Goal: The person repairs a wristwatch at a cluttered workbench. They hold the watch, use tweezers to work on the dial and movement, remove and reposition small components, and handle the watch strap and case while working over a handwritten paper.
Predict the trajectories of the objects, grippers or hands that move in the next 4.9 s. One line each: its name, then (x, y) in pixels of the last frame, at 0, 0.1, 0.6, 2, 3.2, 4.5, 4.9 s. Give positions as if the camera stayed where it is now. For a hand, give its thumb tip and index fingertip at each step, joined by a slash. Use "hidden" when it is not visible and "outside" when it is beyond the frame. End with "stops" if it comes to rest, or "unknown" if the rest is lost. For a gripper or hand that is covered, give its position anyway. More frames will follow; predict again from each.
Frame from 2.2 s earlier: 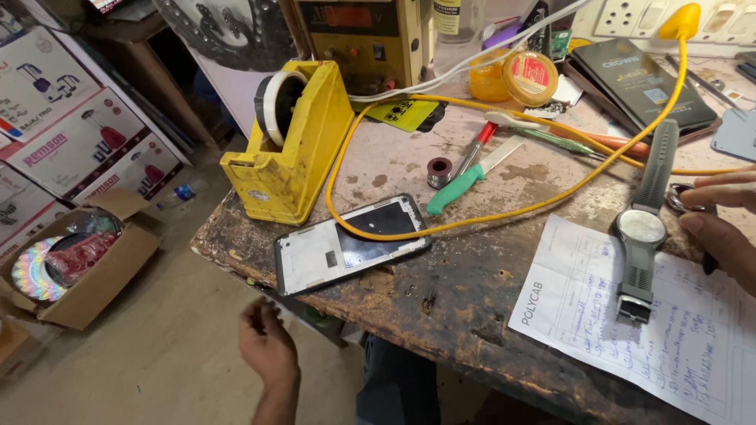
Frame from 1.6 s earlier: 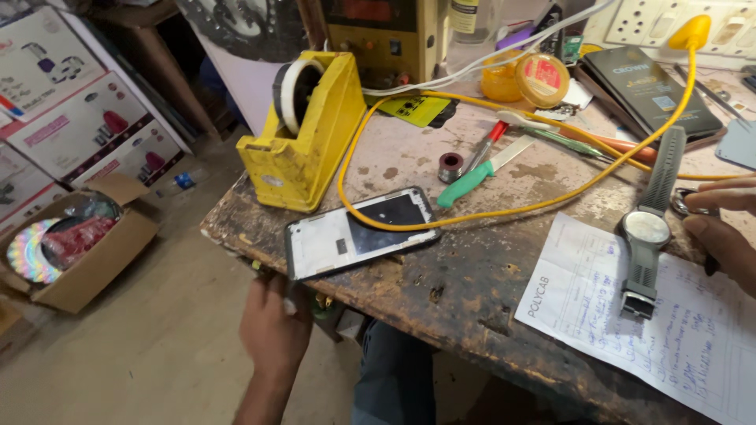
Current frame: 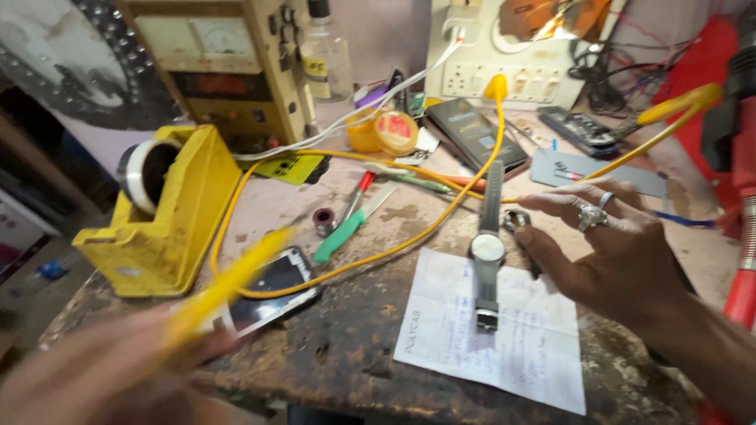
black-strap wristwatch: (487, 248) (487, 248) (486, 247) (472, 238) (476, 245) (462, 226) (481, 239)
yellow-handled pry tool: (230, 283) (407, 206) (550, 209) (552, 240) hidden (542, 238) (518, 241)
left hand: (230, 307)/(191, 277) (365, 302)/(371, 260) (519, 258)/(489, 234) (500, 233)/(484, 203) (513, 236)/(499, 228) (476, 214)/(479, 207) (502, 237)/(496, 205)
right hand: (528, 236)/(529, 208) (531, 236)/(514, 218) (549, 211)/(521, 201) (533, 245)/(515, 226) (516, 254)/(517, 244) (544, 251)/(534, 229) (526, 251)/(516, 243)

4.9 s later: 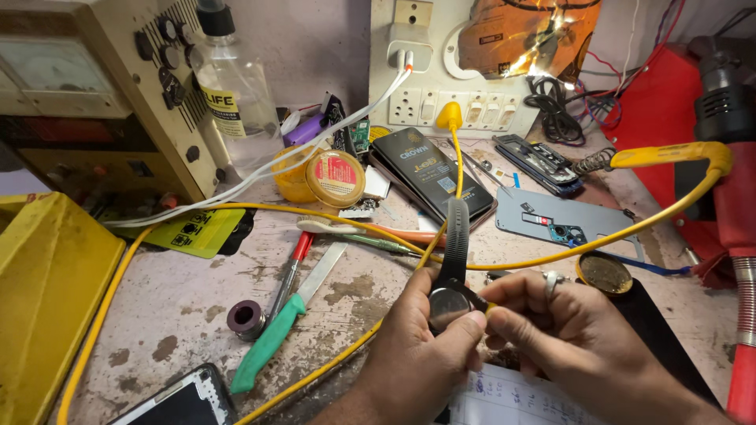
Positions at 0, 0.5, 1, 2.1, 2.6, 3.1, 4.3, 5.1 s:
black-strap wristwatch: (449, 306) (447, 310) (391, 252) (288, 169) (422, 255) (425, 298) (433, 311) (443, 327)
green-handled knife: (292, 309) (292, 309) (292, 309) (334, 301) (510, 233) (479, 293) (467, 301) hidden
left hand: (477, 313)/(463, 264) (474, 312)/(466, 296) (408, 236)/(425, 251) (282, 133)/(304, 132) (446, 261)/(443, 238) (452, 300)/(450, 270) (482, 299)/(451, 280) (494, 310)/(461, 314)
right hand: (503, 321)/(488, 305) (499, 325)/(492, 300) (497, 319)/(492, 295) (372, 280)/(366, 275) (510, 257)/(511, 230) (488, 311)/(479, 285) (482, 332)/(490, 329) (490, 352)/(513, 362)

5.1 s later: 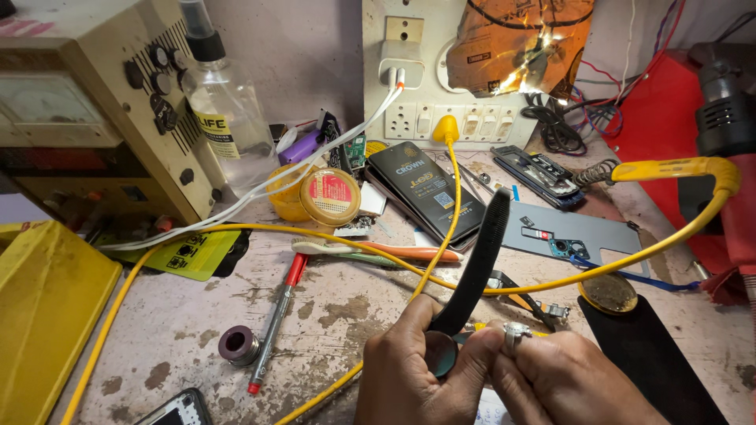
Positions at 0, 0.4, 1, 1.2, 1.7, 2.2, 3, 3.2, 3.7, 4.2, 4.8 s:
black-strap wristwatch: (439, 351) (440, 355) (438, 349) (438, 346) (435, 331) (436, 342) (441, 351) (434, 330) (436, 326) (426, 347) (426, 348)
left hand: (492, 333)/(459, 336) (496, 339)/(468, 334) (501, 342)/(479, 342) (497, 331)/(471, 337) (496, 336)/(459, 303) (496, 333)/(458, 313) (490, 328)/(478, 344) (480, 314)/(469, 318) (470, 328)/(461, 298) (485, 324)/(452, 331) (477, 320)/(464, 338)
right hand: (492, 372)/(516, 382) (490, 369)/(504, 385) (494, 364)/(495, 398) (482, 361)/(477, 372) (491, 346)/(508, 347) (485, 356)/(495, 345) (480, 368)/(498, 402) (484, 350)/(496, 356) (487, 330)/(491, 320) (467, 356)/(481, 355) (469, 364)/(502, 391)

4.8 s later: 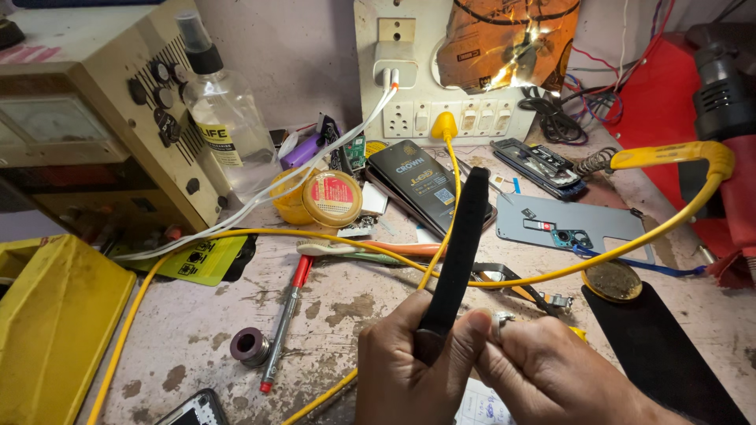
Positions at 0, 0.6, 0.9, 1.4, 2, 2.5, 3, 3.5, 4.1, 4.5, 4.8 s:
black-strap wristwatch: (431, 342) (430, 307) (448, 321) (444, 322) (420, 311) (424, 315) (442, 317) (456, 327) (455, 331) (434, 312) (446, 320)
green-handled knife: hidden (501, 333) (500, 340) (559, 297) outside (702, 305) (679, 332) (679, 323) stops
handwritten paper sheet: (482, 406) (482, 406) (482, 406) (482, 406) (482, 406) (482, 406) (482, 406) (482, 406) (482, 406) (487, 420) (520, 413)
left hand: (480, 313)/(468, 331) (446, 287)/(457, 279) (416, 291)/(460, 288) (403, 291)/(449, 263) (425, 314)/(432, 271) (424, 327)/(436, 271) (431, 345)/(452, 266) (450, 345)/(473, 287) (450, 334)/(479, 290) (428, 316)/(446, 267) (438, 323)/(451, 278)
right hand: (475, 357)/(510, 382) (463, 355)/(464, 340) (450, 363)/(454, 343) (522, 347)/(500, 321) (634, 349)/(630, 335) (651, 247)/(675, 260) (636, 282)/(668, 284) (507, 356)/(489, 316) (511, 373)/(523, 363) (521, 417)/(497, 395) (515, 393)/(476, 367)

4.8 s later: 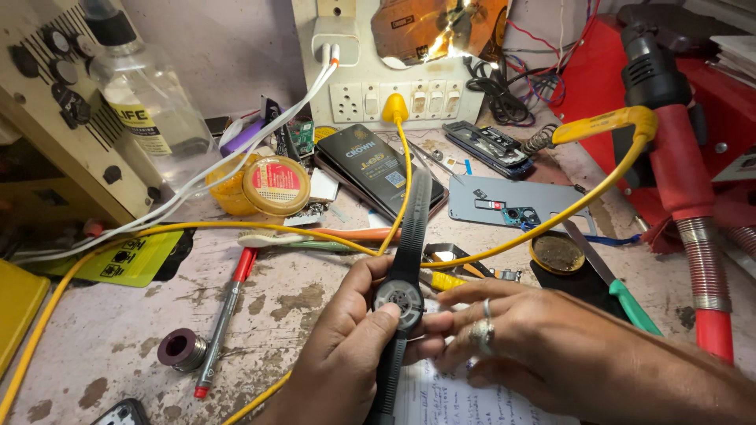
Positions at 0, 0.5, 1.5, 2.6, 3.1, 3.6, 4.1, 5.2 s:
black-strap wristwatch: (399, 305) (424, 333) (455, 373) (444, 365) (440, 359) (440, 360) (439, 362) (451, 358)
metal tweezers: (436, 162) (436, 162) (436, 162) (418, 149) (453, 112) (545, 313) (577, 320) (548, 315)
left hand: (391, 308)/(404, 261) (429, 355)/(430, 273) (455, 403)/(485, 339) (455, 402)/(436, 343) (450, 393)/(435, 328) (416, 364)/(428, 342) (432, 404)/(427, 332) (440, 405)/(418, 367)
right hand: (468, 371)/(429, 349) (460, 363)/(453, 342) (532, 322)/(532, 306) (445, 158)/(444, 152) (455, 170)/(447, 138) (493, 354)/(492, 335) (504, 363)/(496, 341) (491, 352)/(490, 346)

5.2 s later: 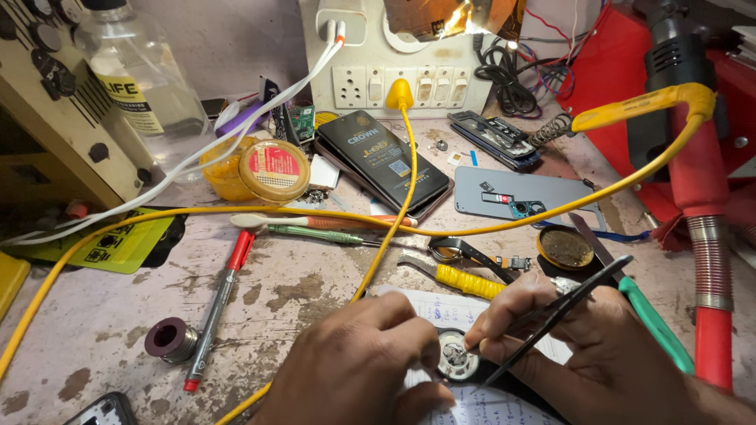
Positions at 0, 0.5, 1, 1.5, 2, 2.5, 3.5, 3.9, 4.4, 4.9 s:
metal tweezers: (558, 312) (547, 315) (545, 312) (546, 311) (545, 311) (537, 321) (531, 320) (525, 313) (533, 333) (557, 298)
left hand: (442, 402)/(420, 363) (441, 392)/(425, 386) (435, 387)/(419, 380) (434, 389)/(419, 376) (434, 388)/(420, 377) (437, 386)/(419, 383) (430, 385)/(418, 374) (427, 391)/(416, 376) (352, 318)/(335, 311) (312, 290)/(298, 294)
right hand: (497, 348)/(497, 342) (494, 349)/(493, 344) (490, 347)/(488, 346) (488, 347)/(489, 346) (488, 346)/(489, 344) (486, 351)/(479, 350) (483, 355)/(476, 346) (491, 347)/(472, 339) (490, 359)/(478, 347) (496, 332)/(480, 317)

